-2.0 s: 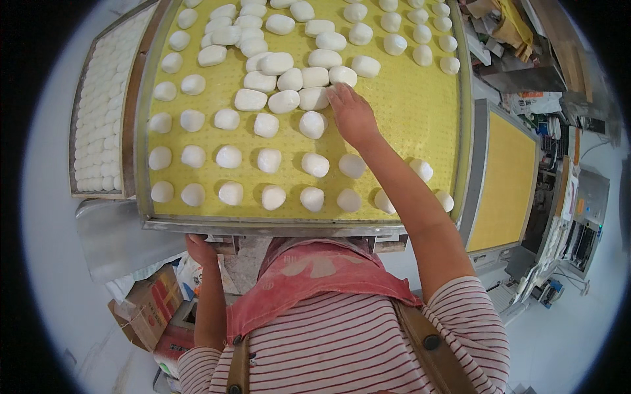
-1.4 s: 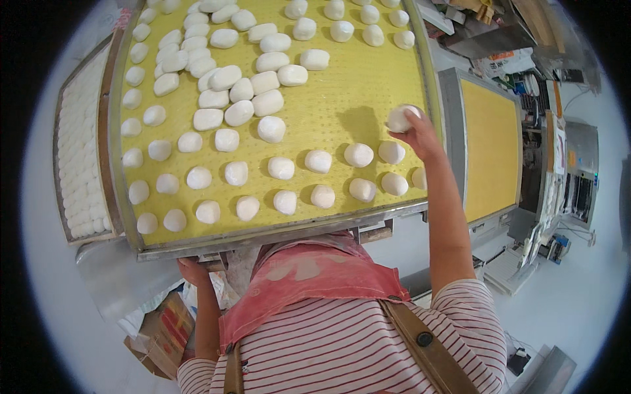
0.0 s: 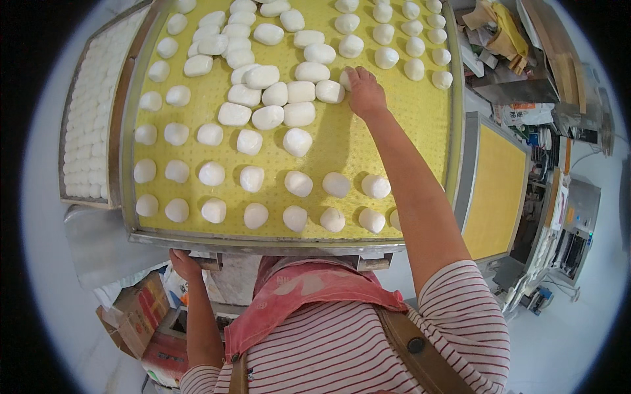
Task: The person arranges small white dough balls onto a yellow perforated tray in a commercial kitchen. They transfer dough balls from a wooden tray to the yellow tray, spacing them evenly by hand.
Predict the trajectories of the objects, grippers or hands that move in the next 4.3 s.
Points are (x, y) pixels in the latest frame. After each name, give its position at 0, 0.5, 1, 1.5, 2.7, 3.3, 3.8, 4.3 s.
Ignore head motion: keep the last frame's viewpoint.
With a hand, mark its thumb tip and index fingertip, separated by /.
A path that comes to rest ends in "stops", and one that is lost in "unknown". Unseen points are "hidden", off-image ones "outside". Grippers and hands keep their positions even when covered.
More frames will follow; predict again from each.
white dough ball: (350, 80) (370, 96) (428, 162) (430, 156) (437, 160) stops
white dough ball: (329, 92) (329, 92) (329, 92) (329, 92) (437, 130) stops
right hand: (354, 92)/(350, 71) (364, 103)/(375, 86) (424, 167)/(434, 151) (422, 156)/(437, 141) (432, 135)/(441, 120) (414, 124)/(425, 107) (303, 127)/(289, 117) (311, 135)/(303, 112)

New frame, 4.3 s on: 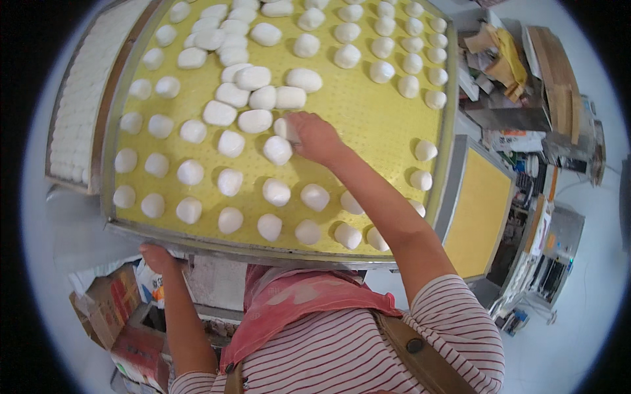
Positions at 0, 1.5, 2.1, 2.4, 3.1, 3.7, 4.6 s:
white dough ball: (287, 128) (422, 119) (430, 123) stops
white dough ball: (304, 80) (304, 80) (304, 81) (377, 108) (391, 109) (401, 111) (401, 111)
white dough ball: (290, 98) (290, 98) (290, 98) (290, 98) (290, 98) (324, 114) (390, 138)
right hand: (294, 143)/(289, 119) (413, 124)/(423, 111) (309, 93)/(298, 79) (380, 104)/(374, 101) (384, 113)/(391, 92) (323, 116)/(326, 101) (381, 143)/(392, 123)

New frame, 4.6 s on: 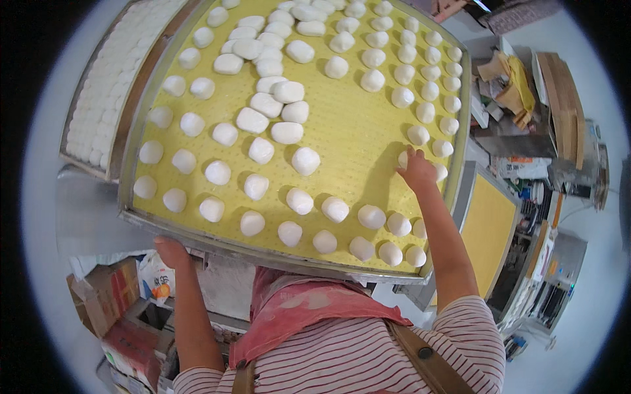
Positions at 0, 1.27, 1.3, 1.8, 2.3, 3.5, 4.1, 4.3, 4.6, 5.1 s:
white dough ball: (288, 92) (398, 192) (398, 192) (405, 191) (405, 191) (405, 191) (405, 191) (405, 191) hidden hidden
white dough ball: (295, 112) (295, 112) (295, 112) (295, 112) (295, 112) (376, 181) stops
white dough ball: (287, 132) (287, 132) (287, 132) (287, 132) (287, 132) (287, 132) (295, 128) (371, 142) (382, 150) (377, 145)
left hand: (161, 236)/(165, 240) (159, 233)/(161, 239) (160, 233)/(161, 239) (161, 233)/(165, 238) (148, 239)/(152, 236) (131, 129)/(129, 126) stops
right hand: (398, 164)/(408, 146) (393, 201)/(403, 180) (392, 200)/(402, 179) (391, 192)/(402, 170) (297, 117)/(321, 102) (371, 189)/(380, 172) (304, 144)/(307, 125) (363, 153)/(377, 135) (378, 163)/(388, 147) (298, 127)/(298, 100)

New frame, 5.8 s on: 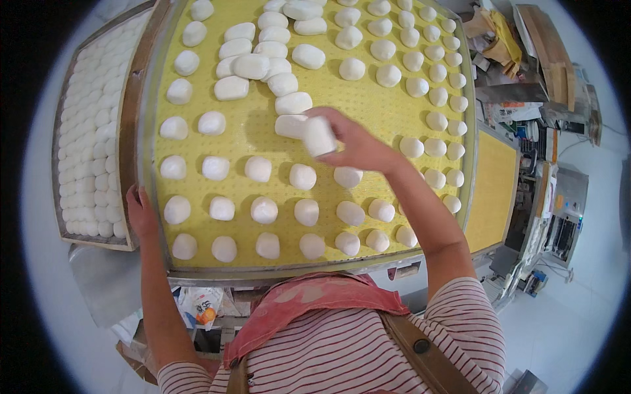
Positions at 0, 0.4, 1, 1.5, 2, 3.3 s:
white dough ball: (318, 137) (411, 114) stops
white dough ball: (291, 126) (291, 126) (291, 126) (290, 132) (374, 148) (386, 177)
right hand: (320, 150)/(309, 116) (404, 122)/(409, 103) (402, 114)/(413, 100) (293, 149)/(287, 130) (361, 158)/(372, 138) (296, 125)/(298, 100)

